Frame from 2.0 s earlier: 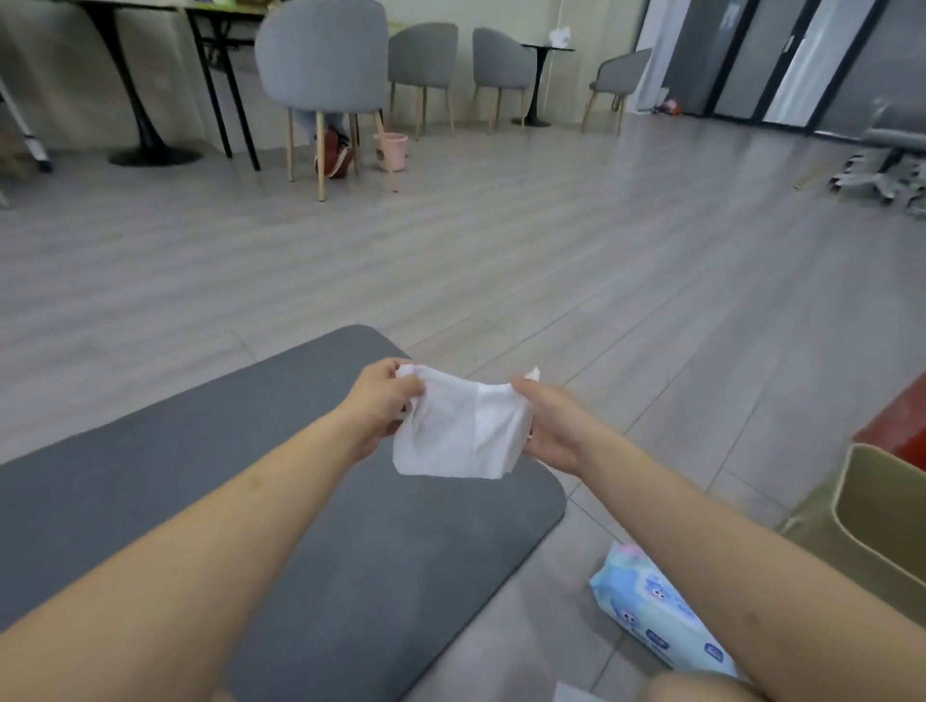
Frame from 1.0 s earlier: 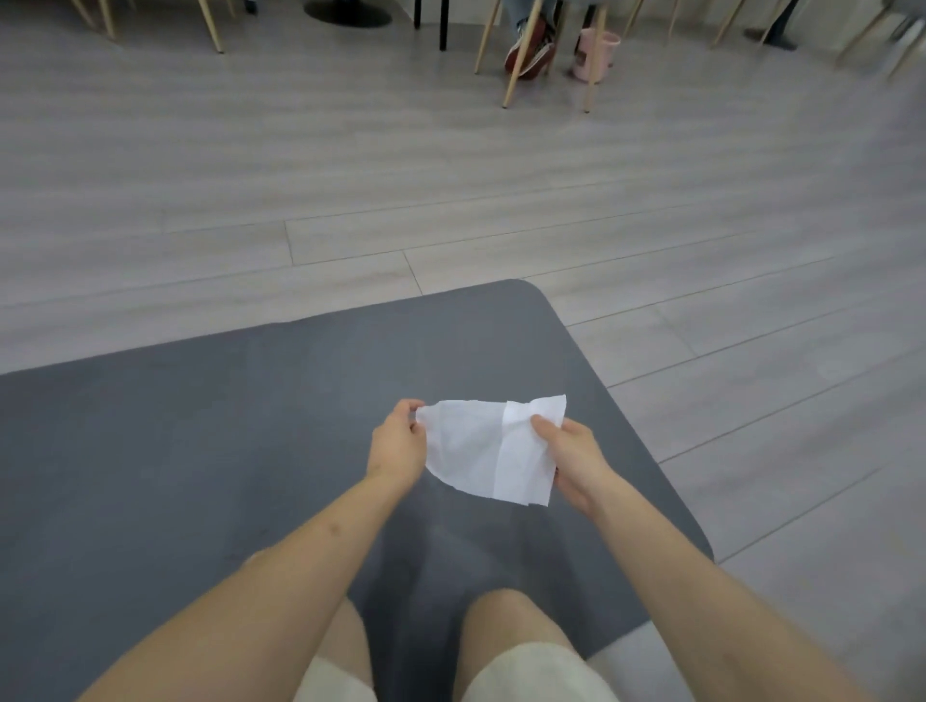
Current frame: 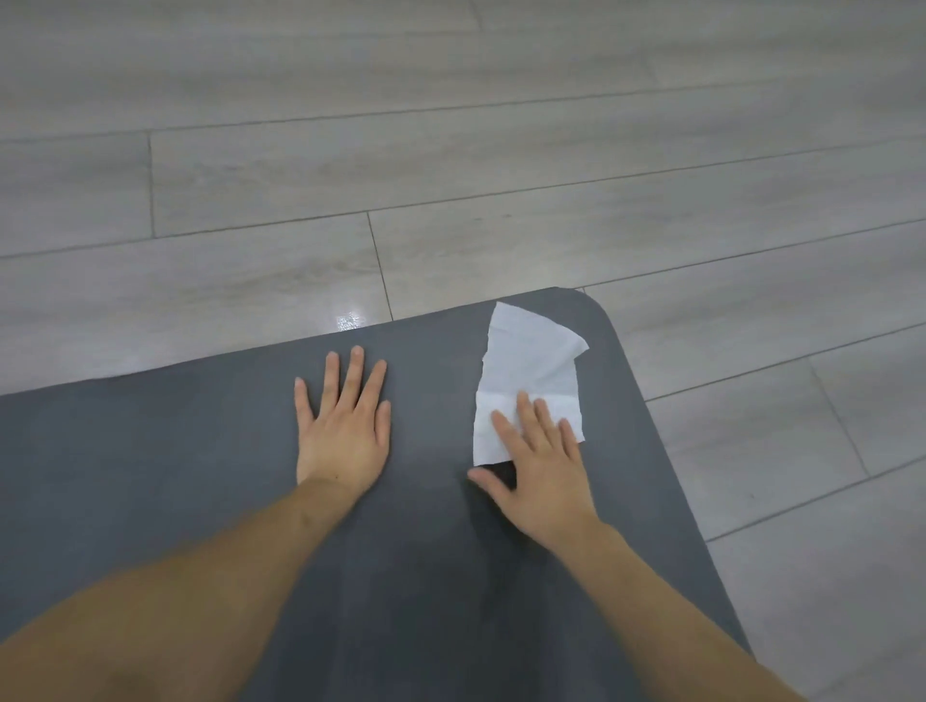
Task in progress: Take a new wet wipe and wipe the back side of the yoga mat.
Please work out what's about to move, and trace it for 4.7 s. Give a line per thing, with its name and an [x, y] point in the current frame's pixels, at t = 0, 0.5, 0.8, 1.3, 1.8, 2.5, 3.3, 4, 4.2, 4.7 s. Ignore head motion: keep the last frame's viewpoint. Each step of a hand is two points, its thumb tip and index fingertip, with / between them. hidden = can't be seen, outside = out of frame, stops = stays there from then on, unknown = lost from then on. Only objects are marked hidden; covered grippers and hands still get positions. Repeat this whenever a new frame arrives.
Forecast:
white wet wipe: [530, 384] [528, 380] [462, 385] [473, 369] [575, 342] [575, 342] [562, 349] [373, 417] [470, 372] [410, 371]
left hand: [381, 401]/[374, 362] [382, 401]/[376, 363] [375, 404]/[371, 365] [374, 403]/[368, 364] [377, 406]/[369, 366] [379, 401]/[373, 363] [366, 405]/[352, 365] [253, 436]/[250, 395] stops
right hand: [481, 464]/[498, 416] [500, 374]/[518, 338] [430, 379]/[428, 337] [435, 367]/[432, 327] [546, 330]/[558, 296] [543, 329]/[554, 296] [530, 343]/[535, 306] [341, 433]/[324, 392] [441, 375]/[432, 335] [383, 378]/[369, 338]

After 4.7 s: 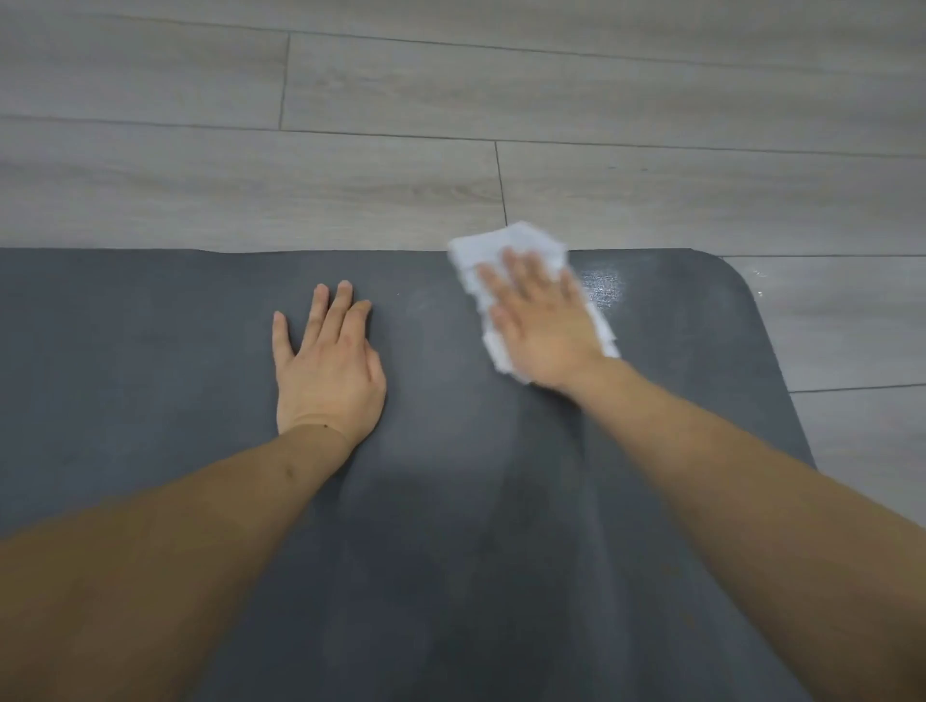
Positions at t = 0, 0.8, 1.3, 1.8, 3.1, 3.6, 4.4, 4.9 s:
white wet wipe: [528, 304] [563, 337] [754, 374] [488, 414] [600, 425] [685, 312] [607, 311] [554, 382]
right hand: [498, 306]/[489, 261] [527, 328]/[535, 285] [722, 363]/[739, 328] [452, 436]/[430, 388] [564, 394]/[562, 344] [665, 277]/[663, 243] [572, 275]/[576, 235] [517, 349]/[508, 303]

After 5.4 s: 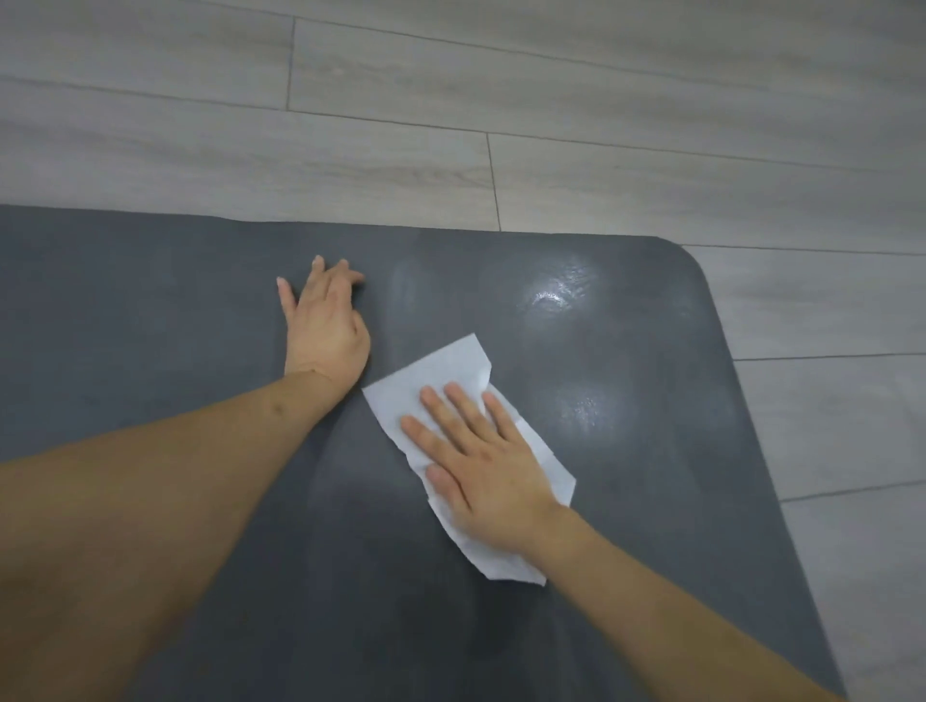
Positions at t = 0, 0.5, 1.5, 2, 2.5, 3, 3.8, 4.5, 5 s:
white wet wipe: [470, 456] [452, 381] [479, 401] [497, 586] [739, 492] [473, 587] [733, 564] [720, 537] [682, 570]
left hand: [334, 315]/[353, 284] [323, 419]/[324, 379] [354, 504]/[365, 459] [355, 502]/[364, 457] [357, 504]/[366, 459] [344, 495]/[358, 457] [393, 538]/[398, 488] [381, 546]/[375, 506] [340, 575]/[338, 521]
right hand: [437, 462]/[416, 414] [414, 356]/[410, 314] [443, 372]/[439, 326] [452, 577]/[440, 520] [721, 464]/[729, 423] [428, 587]/[415, 523] [708, 526]/[724, 482] [697, 502]/[698, 453] [647, 534]/[654, 483]

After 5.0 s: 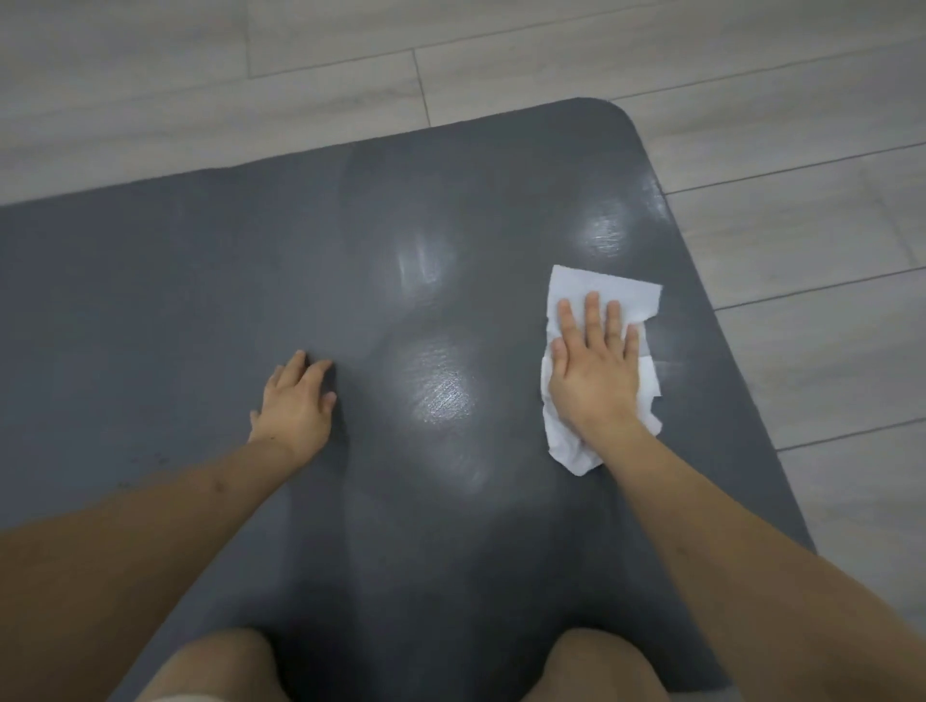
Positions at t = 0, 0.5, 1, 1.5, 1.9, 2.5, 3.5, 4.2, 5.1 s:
white wet wipe: [600, 365] [431, 452] [423, 452] [426, 471] [464, 486] [465, 502] [464, 508] [414, 504] [483, 462]
left hand: [326, 396]/[323, 365] [327, 449]/[321, 378] [330, 444]/[322, 378] [325, 422]/[323, 378] [328, 422]/[322, 378] [330, 422]/[318, 379] stops
right hand: [564, 338]/[572, 300] [398, 451]/[383, 410] [397, 449]/[383, 407] [390, 487]/[375, 446] [452, 516]/[442, 465] [436, 539]/[431, 492] [448, 470]/[441, 472] [451, 442]/[463, 424] [449, 482]/[445, 441]

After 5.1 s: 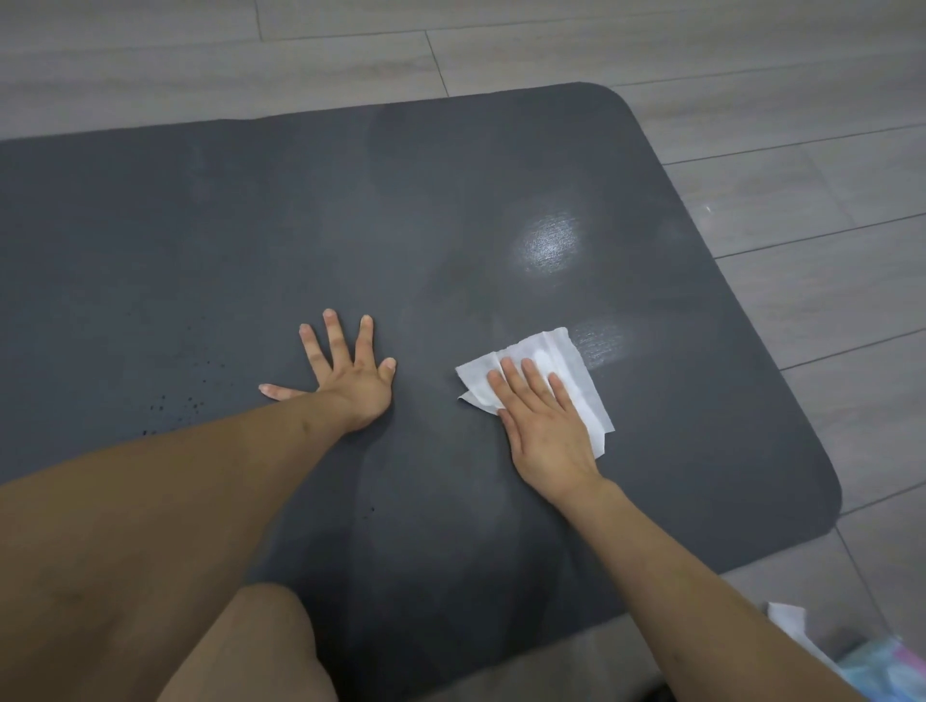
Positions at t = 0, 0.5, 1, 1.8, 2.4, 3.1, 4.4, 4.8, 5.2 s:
white wet wipe: [538, 388] [533, 421] [524, 436] [521, 434] [594, 318] [530, 411] [514, 419] [506, 421] [493, 452]
right hand: [508, 408]/[496, 374] [512, 455]/[491, 436] [511, 440]/[539, 411] [554, 407]/[562, 392] [584, 395]/[578, 378] [501, 419]/[515, 369] [532, 421]/[531, 377] [525, 431]/[529, 393] [487, 450]/[491, 450]

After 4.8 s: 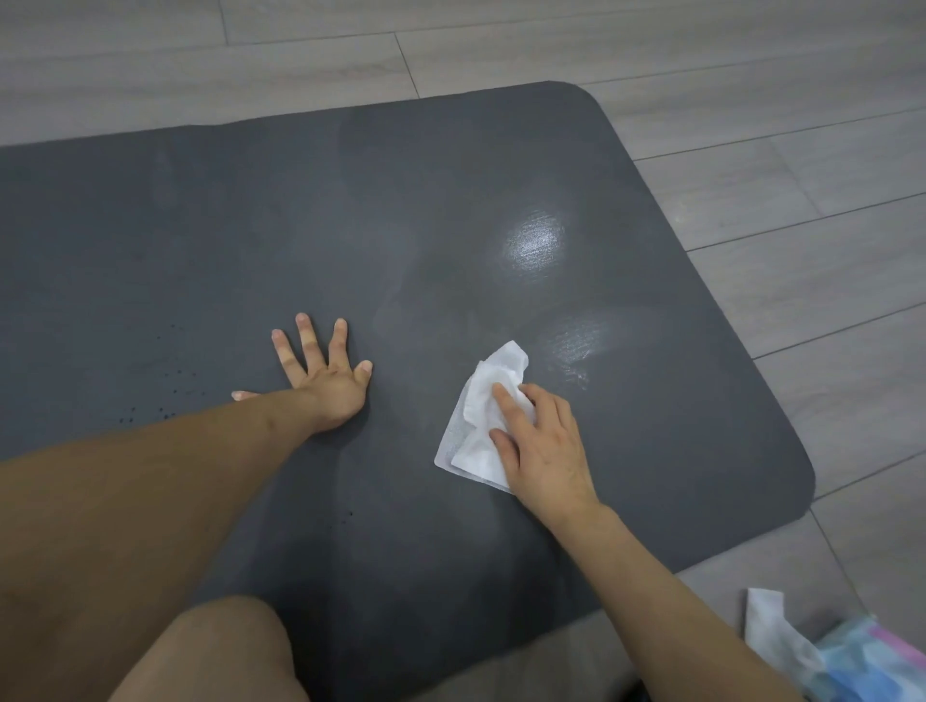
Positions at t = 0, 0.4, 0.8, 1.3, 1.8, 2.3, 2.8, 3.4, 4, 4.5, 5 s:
white wet wipe: [485, 420] [471, 451] [477, 435] [521, 402] [522, 387] [415, 373] [544, 280] [658, 274] [722, 278] [486, 387] [491, 428]
right hand: [503, 429]/[507, 391] [465, 449]/[469, 449] [486, 443]/[471, 421] [570, 382]/[558, 366] [533, 400]/[534, 387] [421, 412]/[412, 400] [530, 301]/[520, 292] [638, 286]/[628, 289] [718, 289]/[707, 287] [506, 389]/[495, 398] [486, 450]/[476, 469]

